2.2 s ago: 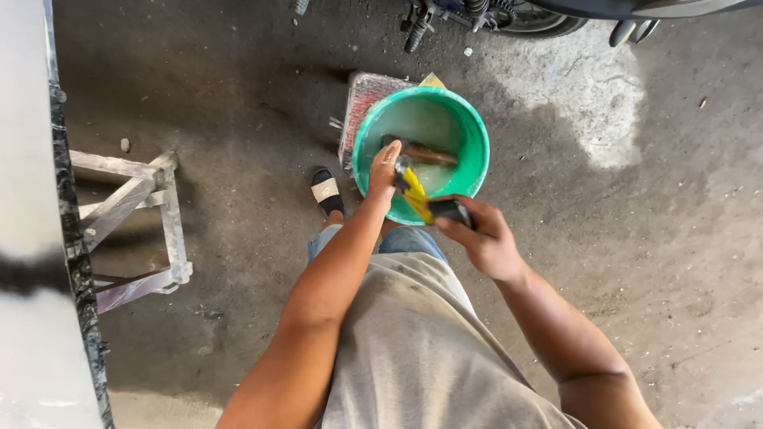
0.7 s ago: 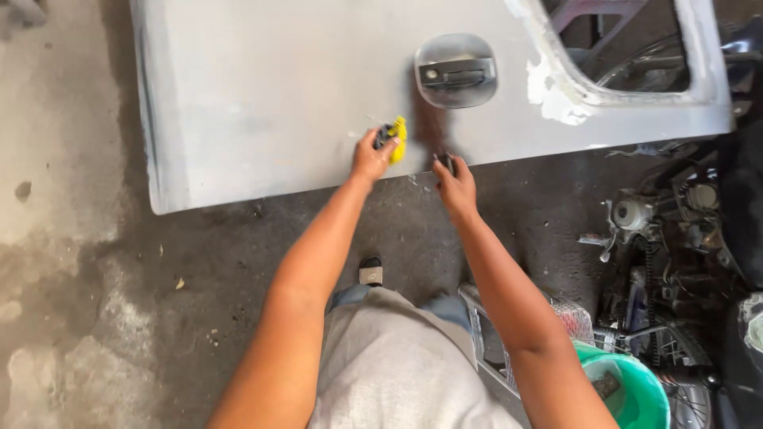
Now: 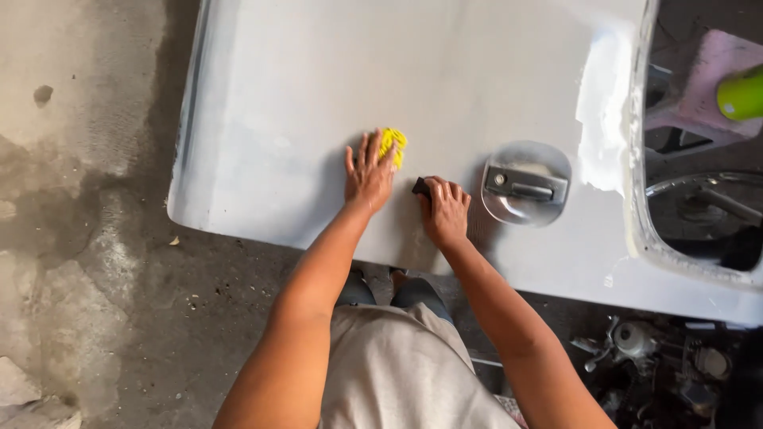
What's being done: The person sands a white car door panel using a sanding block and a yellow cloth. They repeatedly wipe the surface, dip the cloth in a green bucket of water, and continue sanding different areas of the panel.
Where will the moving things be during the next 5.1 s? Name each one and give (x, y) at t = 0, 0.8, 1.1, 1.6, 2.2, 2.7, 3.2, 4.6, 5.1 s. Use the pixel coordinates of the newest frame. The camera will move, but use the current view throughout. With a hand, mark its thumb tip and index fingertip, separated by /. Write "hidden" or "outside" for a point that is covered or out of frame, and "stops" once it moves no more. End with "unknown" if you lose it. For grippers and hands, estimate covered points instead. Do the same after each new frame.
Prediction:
yellow cloth: (391, 147) (377, 72) (352, 119) (350, 123) (348, 112) (346, 121) (353, 124) (360, 120) (360, 120)
black sanding block: (423, 188) (384, 181) (372, 174) (391, 160) (421, 77) (449, 68) (467, 72) (477, 35) (503, 32)
left hand: (392, 172)/(395, 144) (370, 94)/(380, 71) (352, 142)/(356, 120) (353, 149)/(354, 122) (351, 140)/(352, 111) (351, 145)/(351, 117) (356, 147)/(358, 121) (366, 144)/(368, 118) (365, 145)/(368, 119)
right hand: (421, 198)/(429, 182) (389, 196)/(385, 180) (386, 191)/(370, 173) (407, 177)/(393, 163) (428, 93)/(422, 78) (454, 87)/(450, 71) (469, 94)/(464, 74) (455, 57)/(456, 28) (479, 49)/(485, 25)

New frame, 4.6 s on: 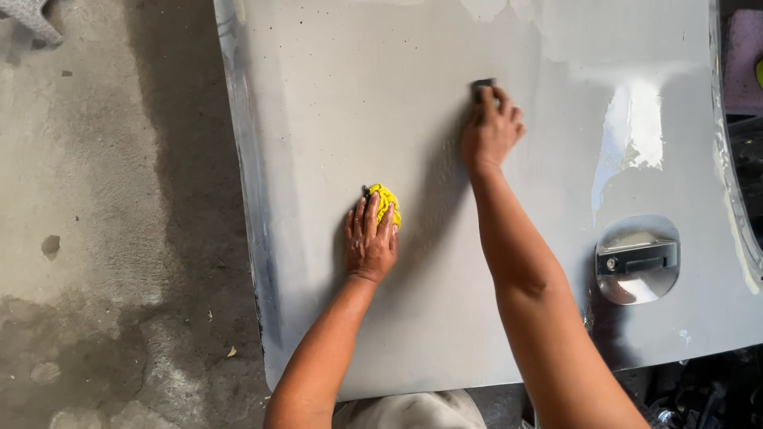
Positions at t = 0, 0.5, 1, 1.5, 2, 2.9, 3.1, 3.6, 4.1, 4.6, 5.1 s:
black sanding block: (483, 92) (508, 82) (507, 83) (419, 88) (453, 121) (351, 157) (486, 100) (454, 109) (484, 127) (484, 108) (512, 110)
right hand: (463, 117)/(458, 88) (486, 102)/(487, 78) (496, 102)/(497, 76) (430, 111)/(423, 89) (463, 153)/(454, 126) (371, 172)/(354, 160) (463, 117)/(463, 94) (457, 135)/(450, 109) (489, 153)/(486, 129) (480, 134)/(479, 107) (505, 135)/(507, 110)

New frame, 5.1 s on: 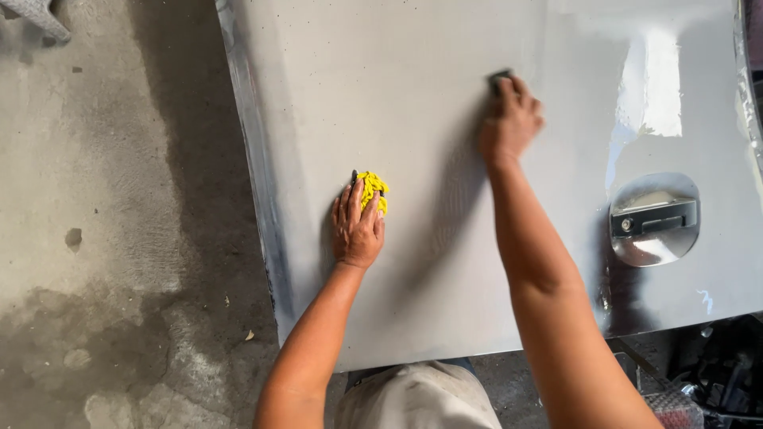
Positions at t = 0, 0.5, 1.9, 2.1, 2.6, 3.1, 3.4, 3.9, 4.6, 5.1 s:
yellow cloth: (372, 192) (440, 65) (338, 220) (339, 218) (335, 219) (335, 218) (334, 221) (337, 223) (337, 228) (340, 239)
black sanding block: (500, 82) (454, 176) (463, 117) (364, 185) (370, 179) (351, 168) (408, 123) (378, 164) (375, 182) (315, 160)
left hand: (380, 215)/(376, 190) (453, 93)/(449, 65) (346, 245)/(343, 220) (346, 244)/(344, 218) (344, 244)/(341, 219) (343, 245)/(341, 218) (343, 247)/(339, 221) (344, 250)/(342, 224) (341, 255)/(343, 229) (338, 265)/(342, 245)
right hand: (494, 109)/(495, 83) (459, 197)/(458, 174) (457, 128)/(457, 120) (386, 192)/(377, 181) (385, 193)/(375, 183) (375, 180)/(364, 169) (418, 142)/(412, 130) (391, 185)/(381, 173) (388, 198)/(377, 186) (338, 174)/(325, 165)

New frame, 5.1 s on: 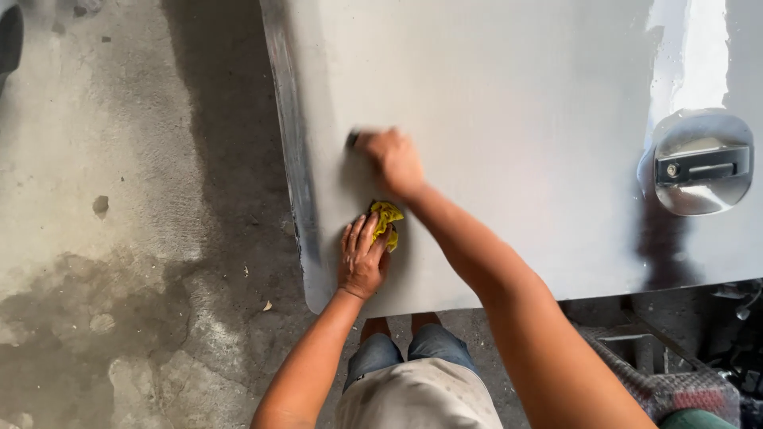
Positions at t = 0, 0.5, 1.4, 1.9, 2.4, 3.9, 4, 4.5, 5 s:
yellow cloth: (385, 223) (383, 235) (383, 240) (378, 241) (358, 217) (359, 247) (363, 246) (362, 250) (359, 255)
black sanding block: (356, 141) (337, 169) (326, 149) (328, 143) (332, 173) (337, 213) (334, 183) (334, 204) (335, 218)
left hand: (384, 250)/(388, 229) (383, 253)/(386, 231) (384, 267)/(386, 245) (380, 269)/(381, 245) (364, 235)/(362, 213) (364, 268)/(363, 245) stops
right hand: (380, 155)/(367, 145) (357, 178)/(344, 169) (343, 154)/(331, 151) (347, 147)/(329, 142) (345, 169)/(337, 169) (354, 224)/(341, 213) (346, 186)/(334, 181) (355, 203)/(334, 195) (349, 222)/(333, 213)

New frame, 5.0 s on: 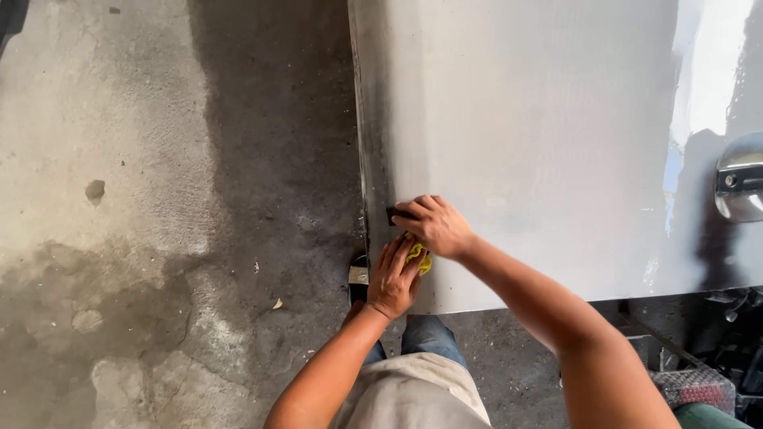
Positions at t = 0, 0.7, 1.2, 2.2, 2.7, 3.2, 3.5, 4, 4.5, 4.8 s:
yellow cloth: (416, 254) (420, 244) (419, 238) (419, 252) (422, 260) (410, 213) (410, 150) (382, 222) stops
black sanding block: (397, 216) (401, 137) (401, 189) (402, 214) (386, 209) (433, 230) (436, 175) (412, 281) (410, 273) (418, 181)
left hand: (419, 273)/(424, 247) (421, 269)/(424, 245) (420, 263)/(424, 238) (421, 268)/(426, 243) (423, 275)/(428, 249) (411, 231)/(415, 210) (413, 173)/(415, 148) (388, 239)/(384, 217) stops
right hand: (412, 220)/(394, 211) (421, 145)/(398, 139) (415, 194)/(394, 193) (416, 216)/(399, 207) (410, 211)/(388, 202) (441, 254)/(432, 234) (454, 194)/(437, 177) (435, 287)/(411, 276) (425, 277)/(411, 266) (421, 196)/(415, 187)

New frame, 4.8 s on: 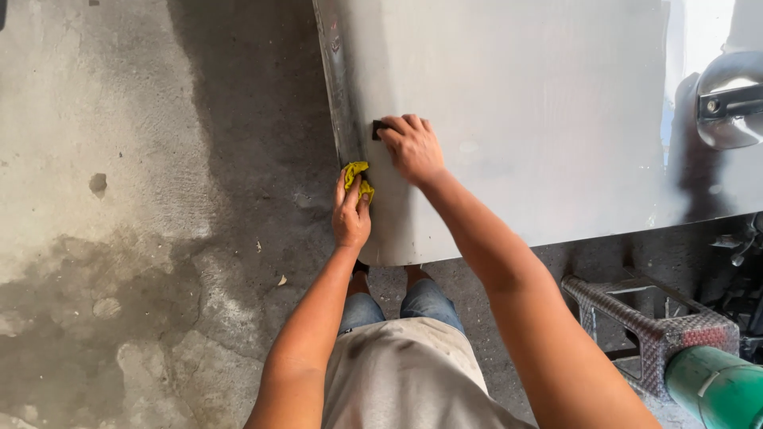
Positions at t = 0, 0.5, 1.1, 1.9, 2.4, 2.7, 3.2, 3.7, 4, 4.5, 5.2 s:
yellow cloth: (356, 180) (359, 179) (355, 175) (366, 78) (397, 169) (365, 2) (385, 205) (371, 120) stops
black sanding block: (381, 130) (388, 149) (397, 162) (410, 171) (414, 167) (408, 170) (407, 181) (401, 131) (424, 110) (430, 142) (430, 19)
left hand: (365, 196)/(359, 175) (365, 193)/(360, 175) (365, 190)/(355, 168) (372, 102)/(372, 73) (392, 189)/(399, 170) (366, 28)/outside (387, 231)/(392, 207) (382, 135)/(370, 117) (385, 134)/(374, 115) (385, 128)/(373, 109) (389, 133)/(375, 111)
right hand: (386, 145)/(379, 137) (396, 161)/(386, 153) (412, 189)/(398, 180) (418, 184)/(413, 171) (416, 181)/(414, 167) (413, 185)/(411, 171) (415, 198)/(411, 183) (416, 147)/(407, 134) (439, 122)/(431, 117) (454, 150)/(435, 141) (431, 44)/(427, 31)

